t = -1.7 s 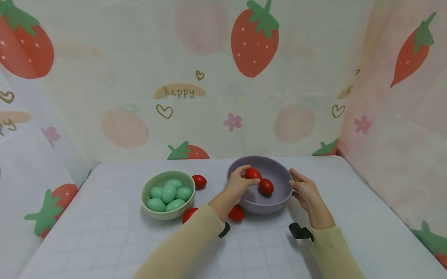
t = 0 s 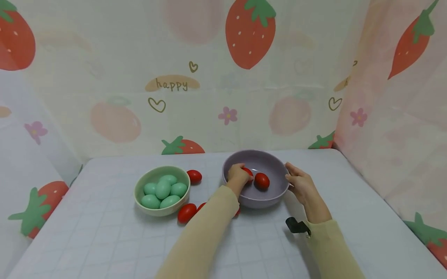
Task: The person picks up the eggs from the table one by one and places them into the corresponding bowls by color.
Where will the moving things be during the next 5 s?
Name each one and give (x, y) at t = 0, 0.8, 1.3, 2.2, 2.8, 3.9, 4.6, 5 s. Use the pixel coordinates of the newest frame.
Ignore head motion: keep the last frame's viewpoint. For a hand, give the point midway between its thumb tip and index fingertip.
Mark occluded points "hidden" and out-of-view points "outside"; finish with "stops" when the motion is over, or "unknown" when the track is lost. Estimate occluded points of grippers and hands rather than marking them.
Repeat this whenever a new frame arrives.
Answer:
red egg: (237, 212) (237, 212) (237, 212) (237, 212) (228, 208) (217, 192) (227, 179) (238, 175)
left hand: (244, 169) (237, 171) (224, 188) (228, 202) (229, 203) (220, 186) (228, 174) (238, 171)

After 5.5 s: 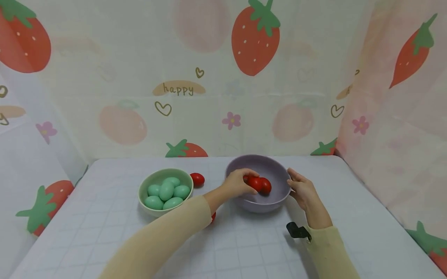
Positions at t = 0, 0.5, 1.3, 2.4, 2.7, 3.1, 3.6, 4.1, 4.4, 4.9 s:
red egg: (254, 184) (265, 192) (264, 196) stops
left hand: (254, 181) (263, 189) (262, 194) (252, 182) (243, 181) (229, 184) (212, 193) (206, 208) (205, 212) (207, 214)

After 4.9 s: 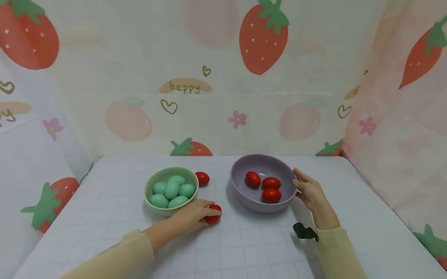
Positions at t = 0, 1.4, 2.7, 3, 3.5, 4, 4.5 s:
red egg: (213, 214) (220, 210) (232, 195) (236, 192) (244, 182) (256, 188) (256, 193)
red egg: hidden (206, 226) (225, 232) stops
left hand: (213, 213) (223, 210) (233, 193) (237, 189) (245, 178) (255, 186) (255, 191)

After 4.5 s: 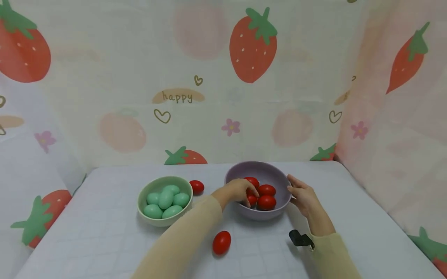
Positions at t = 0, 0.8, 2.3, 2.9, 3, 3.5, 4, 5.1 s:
left hand: (250, 197) (247, 195) (213, 208) (213, 231) (214, 233) (216, 237) (220, 236) (222, 234)

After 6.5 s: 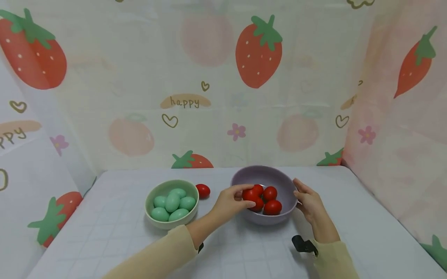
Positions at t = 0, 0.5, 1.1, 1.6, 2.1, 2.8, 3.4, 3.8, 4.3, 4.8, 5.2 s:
red egg: (250, 196) (260, 202) (263, 209) stops
red egg: (203, 191) (203, 191) (203, 191) (203, 191) (203, 191) (203, 191) (203, 191) (204, 187) (205, 183) (209, 183) (211, 182)
left hand: (250, 190) (259, 197) (260, 206) (259, 207) (258, 204) (235, 189) (214, 182) (205, 181) (211, 180) (212, 179) (215, 179)

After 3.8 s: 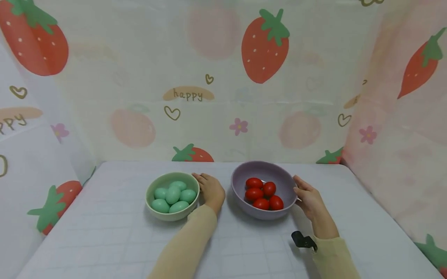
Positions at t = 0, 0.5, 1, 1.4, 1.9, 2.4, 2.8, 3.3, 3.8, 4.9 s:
red egg: (205, 181) (206, 177) (209, 177) (212, 177) (217, 177) (223, 177) (231, 179) (246, 183) (259, 191) (269, 192)
left hand: (205, 175) (211, 174) (213, 174) (215, 174) (219, 173) (224, 172) (233, 176) (246, 180) (258, 187) (266, 190)

